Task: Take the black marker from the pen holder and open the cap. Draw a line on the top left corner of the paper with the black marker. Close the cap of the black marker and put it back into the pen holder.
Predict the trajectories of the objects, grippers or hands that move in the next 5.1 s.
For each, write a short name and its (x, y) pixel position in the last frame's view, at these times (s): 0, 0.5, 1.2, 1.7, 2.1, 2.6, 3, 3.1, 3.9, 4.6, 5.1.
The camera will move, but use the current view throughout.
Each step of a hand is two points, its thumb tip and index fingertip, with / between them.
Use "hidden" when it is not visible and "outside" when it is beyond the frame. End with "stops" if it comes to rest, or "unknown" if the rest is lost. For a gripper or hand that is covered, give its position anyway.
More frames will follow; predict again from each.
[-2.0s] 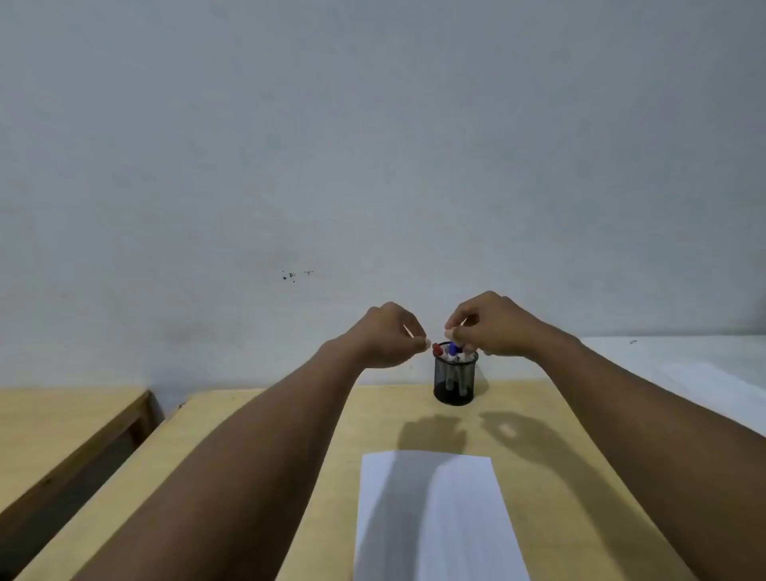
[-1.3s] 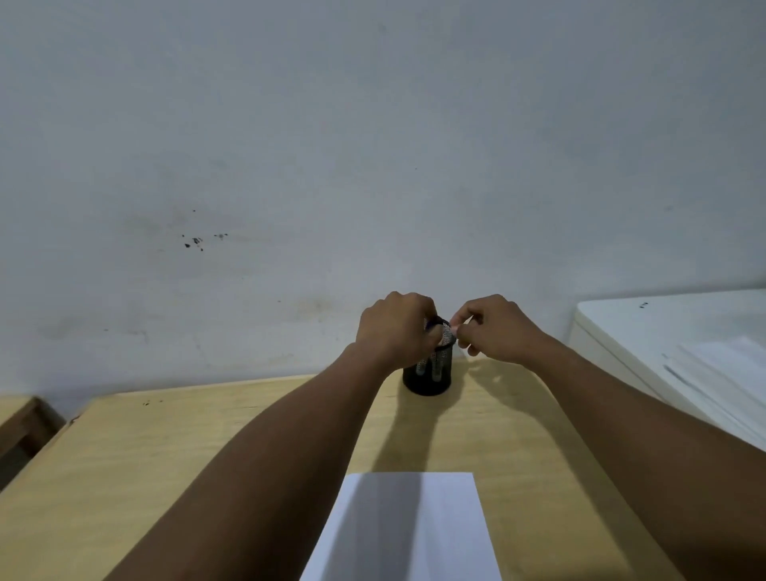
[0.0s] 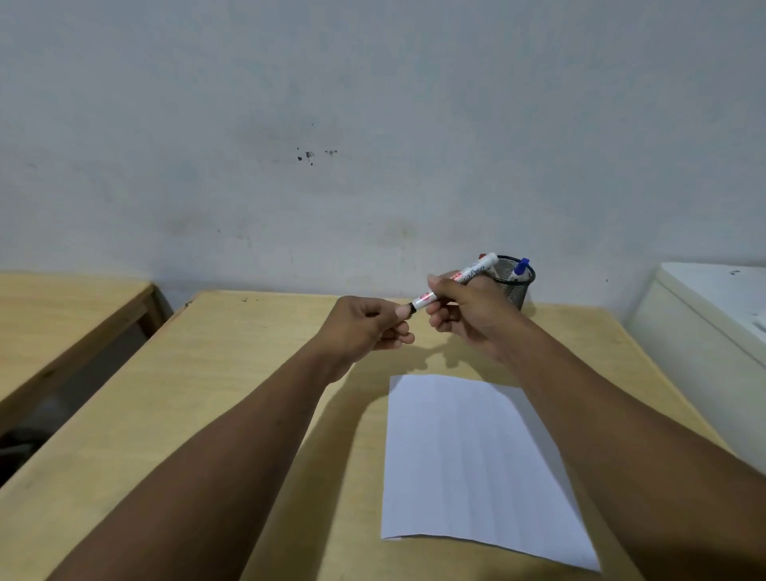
black marker with white barrel: (454, 283) (451, 313) (442, 351) (445, 349) (464, 332) (471, 296) (483, 293) (477, 293) (501, 229) (504, 284) (504, 284)
black marker cap: (408, 309) (378, 370) (380, 374) (381, 373) (380, 369) (404, 301) (415, 299) (421, 301) (464, 283) (498, 268) (498, 268)
left hand: (405, 312)/(405, 326) (379, 382)/(383, 379) (406, 409)/(390, 364) (410, 410)/(391, 362) (383, 380)/(380, 373) (404, 304)/(401, 296) (418, 298)/(416, 293) (423, 299)/(421, 294) (477, 212)/(469, 216) (541, 261)/(527, 241) (527, 232)/(528, 225)
right hand: (427, 279)/(432, 293) (409, 327)/(417, 331) (399, 363)/(409, 371) (400, 359)/(411, 368) (418, 331)/(426, 336) (448, 291)/(438, 298) (461, 288)/(448, 293) (454, 289)/(443, 295) (554, 259)/(558, 269) (546, 271)/(544, 281) (561, 279)/(554, 288)

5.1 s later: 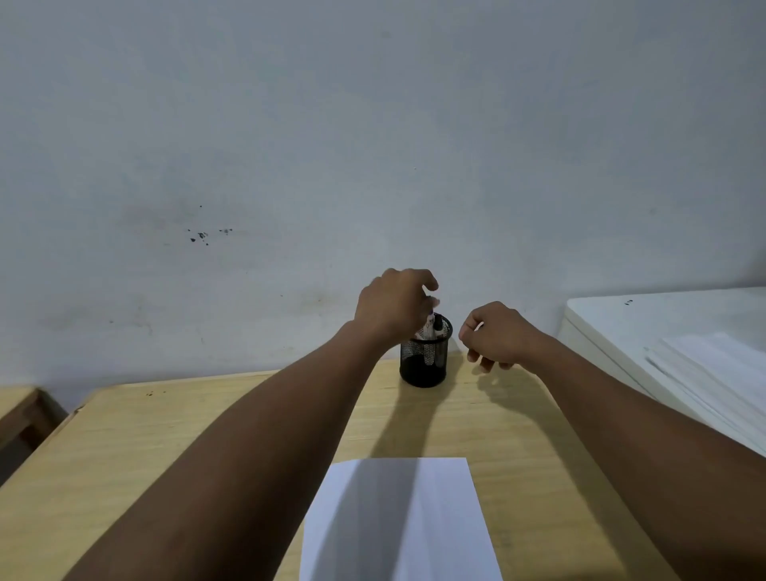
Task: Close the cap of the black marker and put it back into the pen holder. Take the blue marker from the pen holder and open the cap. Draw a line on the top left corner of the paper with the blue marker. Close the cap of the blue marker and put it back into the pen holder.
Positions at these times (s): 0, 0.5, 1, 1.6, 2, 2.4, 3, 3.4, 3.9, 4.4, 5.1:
blue marker with white barrel: hidden (365, 311) (344, 361) (363, 421) (362, 436) (363, 438) (382, 373) (378, 369) (402, 304) (431, 345) (431, 345)
red marker with white barrel: (416, 337) (416, 337) (416, 337) (416, 337) (416, 337) (416, 337) (416, 337) (416, 337) (416, 337) (405, 325) (388, 306)
blue marker cap: hidden (330, 300) (291, 392) (289, 464) (289, 469) (288, 469) (297, 403) (321, 386) (364, 292) (433, 331) (433, 331)
red marker cap: (404, 321) (404, 321) (404, 321) (404, 321) (404, 321) (404, 321) (404, 321) (404, 321) (404, 321) (388, 306) (362, 282)
left hand: (432, 294)/(433, 285) (324, 286)/(322, 294) (291, 392)/(292, 398) (293, 481)/(296, 475) (320, 508)/(306, 458) (321, 508)/(306, 457) (299, 411)/(302, 406) (324, 390)/(325, 387) (377, 293)/(367, 298) (419, 315)/(412, 301) (369, 283)/(368, 284)
right hand: (472, 335)/(469, 343) (377, 288)/(354, 331) (323, 352)/(324, 372) (328, 441)/(334, 447) (327, 452)/(333, 459) (329, 454)/(334, 459) (359, 373)/(348, 381) (353, 370)/(347, 381) (413, 316)/(429, 338) (439, 317)/(444, 327) (413, 307)/(410, 319)

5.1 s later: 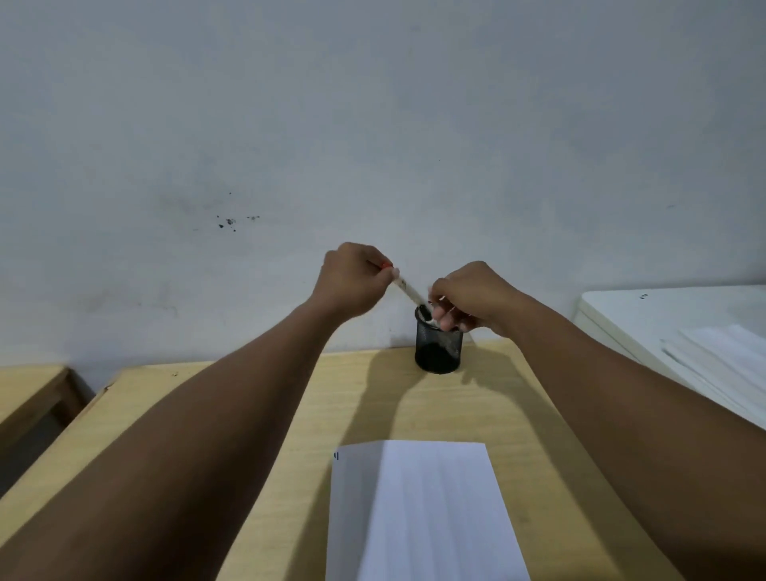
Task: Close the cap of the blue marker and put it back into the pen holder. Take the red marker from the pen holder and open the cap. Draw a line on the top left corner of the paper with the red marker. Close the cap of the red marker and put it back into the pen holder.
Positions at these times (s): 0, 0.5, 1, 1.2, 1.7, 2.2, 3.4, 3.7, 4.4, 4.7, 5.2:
red marker with white barrel: (410, 292) (366, 326) (387, 332) (393, 357) (397, 403) (388, 412) (409, 371) (411, 341) (408, 335) (404, 318) (421, 297)
red marker cap: (385, 268) (319, 328) (320, 373) (320, 392) (320, 438) (320, 436) (323, 419) (332, 352) (356, 344) (358, 324) (392, 280)
left hand: (394, 268)/(392, 270) (312, 325)/(313, 341) (276, 417)/(267, 430) (310, 441)/(308, 445) (344, 470)/(316, 448) (346, 483)/(316, 449) (316, 418)/(314, 419) (327, 362)/(325, 357) (357, 349)/(352, 347) (357, 329)/(351, 330) (398, 282)/(391, 282)
right hand: (436, 293)/(432, 304) (350, 314)/(347, 336) (368, 333)/(359, 341) (353, 367)/(359, 375) (361, 419)/(363, 428) (350, 433)/(358, 440) (373, 374)/(372, 377) (388, 341)/(381, 346) (383, 332)/(378, 343) (381, 313)/(379, 338) (449, 295)/(443, 304)

